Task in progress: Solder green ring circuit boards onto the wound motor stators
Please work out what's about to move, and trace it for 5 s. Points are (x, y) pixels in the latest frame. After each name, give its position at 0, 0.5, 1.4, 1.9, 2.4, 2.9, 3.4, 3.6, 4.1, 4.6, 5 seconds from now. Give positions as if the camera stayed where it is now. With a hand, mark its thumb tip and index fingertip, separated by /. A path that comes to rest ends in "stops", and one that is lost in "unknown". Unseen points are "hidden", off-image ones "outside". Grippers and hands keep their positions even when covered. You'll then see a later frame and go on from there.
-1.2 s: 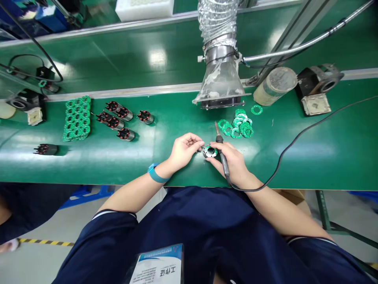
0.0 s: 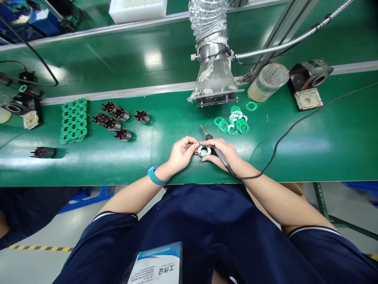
soldering iron: (219, 154) (219, 155) (233, 176) (236, 168) (221, 154) stops
left hand: (201, 144)/(198, 146) (202, 147)/(198, 148) (201, 148)/(199, 150) (201, 148)/(199, 149) (203, 148)/(199, 149) (202, 149)/(194, 150) (199, 146)/(197, 149) (197, 150)/(200, 150) (200, 157)/(200, 149) (200, 157)/(203, 146) (197, 165)/(199, 152)
right hand: (201, 160)/(202, 145) (202, 163)/(203, 142) (218, 169)/(212, 160) (221, 166)/(220, 149) (209, 159)/(202, 144) (205, 158)/(204, 149) (204, 158)/(205, 148) (203, 158)/(206, 148) (204, 158)/(207, 147) stops

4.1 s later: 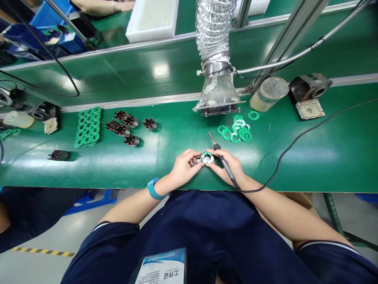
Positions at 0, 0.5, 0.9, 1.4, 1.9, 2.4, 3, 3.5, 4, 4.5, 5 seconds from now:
soldering iron: (224, 161) (224, 162) (225, 161) (223, 162) (220, 165) (222, 161) (221, 161) (221, 162) (213, 167) (228, 165) (235, 171)
left hand: (204, 163)/(203, 155) (204, 164)/(207, 153) (201, 171)/(202, 158) (197, 165)/(203, 165) (206, 157)/(200, 157) (202, 156)/(198, 158) (206, 163)/(200, 152) (205, 164)/(202, 152) (204, 155)/(201, 156) (203, 153)/(200, 155) (202, 153)/(201, 156)
right hand: (207, 164)/(210, 154) (208, 164)/(210, 154) (209, 165)/(210, 152) (210, 163)/(209, 152) (207, 165)/(205, 155) (205, 165)/(210, 154) (205, 162)/(209, 153) (206, 164)/(210, 152) (205, 165)/(198, 156) (216, 166)/(219, 144) (220, 166)/(214, 158)

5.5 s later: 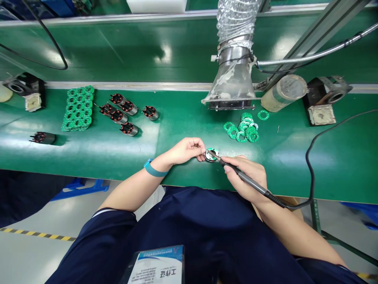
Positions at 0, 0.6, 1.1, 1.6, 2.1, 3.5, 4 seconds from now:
soldering iron: (242, 175) (234, 162) (227, 160) (226, 158) (225, 161) (225, 165) (225, 166)
left hand: (208, 151)/(205, 152) (208, 150)/(204, 152) (207, 151)/(203, 158) (206, 153)/(203, 155) (201, 158)/(208, 154) (215, 152)/(208, 152) (213, 151)/(208, 152)
right hand: (226, 168)/(221, 160) (216, 161)/(214, 146) (212, 161)/(209, 147) (211, 161)/(210, 148) (211, 162)/(211, 149) (215, 164)/(211, 151) (216, 164)/(210, 154)

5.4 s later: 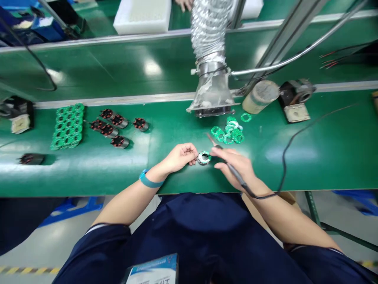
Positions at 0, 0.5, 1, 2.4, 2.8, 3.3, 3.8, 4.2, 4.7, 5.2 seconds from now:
soldering iron: (230, 166) (215, 161) (216, 160) (219, 162) (234, 166) (242, 153) (244, 143) (221, 162) (223, 163) (227, 165)
motor stator with green ring board: (204, 159) (219, 158) (211, 158) (208, 159) (194, 157) (154, 80) (148, 94) stops
wound motor stator: (140, 125) (140, 125) (140, 125) (140, 125) (140, 125) (138, 126) (136, 128) (169, 139) (188, 154) (194, 154)
green ring circuit board: hidden hidden hidden hidden hidden hidden (232, 139) (214, 157) stops
left hand: (199, 155)/(195, 157) (198, 155)/(194, 160) (200, 159)/(195, 160) (207, 165)/(204, 153) (200, 161)/(198, 149) (168, 89)/(160, 81) (144, 135)/(135, 112) (176, 143)/(171, 133) (189, 169)/(184, 138) (194, 159)/(200, 150)
right hand: (212, 165)/(209, 151) (203, 165)/(199, 151) (203, 165)/(201, 151) (204, 164)/(205, 153) (220, 162)/(220, 149) (231, 148)/(237, 138) (231, 143)/(237, 134) (209, 163)/(213, 152) (215, 162)/(211, 154) (217, 163)/(215, 153)

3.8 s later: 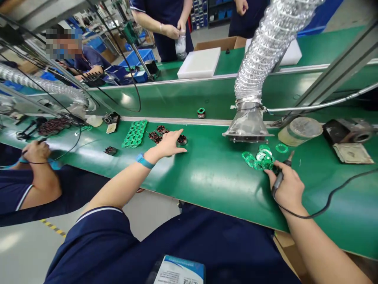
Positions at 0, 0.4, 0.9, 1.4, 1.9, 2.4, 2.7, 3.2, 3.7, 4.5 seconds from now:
soldering iron: (282, 173) (253, 186) (254, 188) (259, 190) (258, 187) (269, 207) (270, 205) (269, 205) (269, 206) (274, 198)
wound motor stator: (182, 140) (205, 153) (220, 170) (226, 172) (228, 173) stops
green ring circuit board: (268, 166) (245, 179) (247, 178) (245, 178) (245, 175) stops
left hand: (187, 147)/(184, 129) (211, 158)/(208, 149) (219, 184)/(219, 155) (225, 176)/(232, 169) (229, 179)/(236, 169) (232, 180)/(238, 168) stops
right hand: (266, 170)/(273, 162) (239, 184)/(244, 174) (246, 185)/(242, 176) (248, 186)/(247, 176) (246, 184)/(246, 170) (254, 198)/(253, 186) (256, 196)/(253, 187) (254, 196)/(250, 188) (255, 196)/(251, 188) (260, 188)/(261, 178)

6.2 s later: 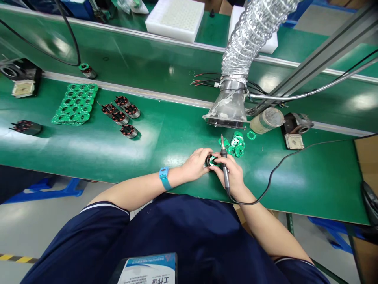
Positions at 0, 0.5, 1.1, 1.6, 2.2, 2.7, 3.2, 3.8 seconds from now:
soldering iron: (225, 167) (227, 169) (231, 165) (231, 167) (229, 168) (229, 168) (225, 169) (223, 180)
left hand: (212, 168)/(213, 155) (213, 169)/(214, 155) (217, 169)/(215, 157) (215, 170)/(215, 152) (207, 153)/(207, 155) (212, 151)/(206, 149) (214, 159)/(208, 154) (214, 159)/(211, 158)
right hand: (212, 167)/(214, 162) (212, 168)/(215, 163) (212, 168)/(221, 155) (213, 169)/(219, 159) (209, 170)/(220, 158) (209, 167)/(218, 161) (207, 170)/(214, 157) (209, 178)/(215, 170)

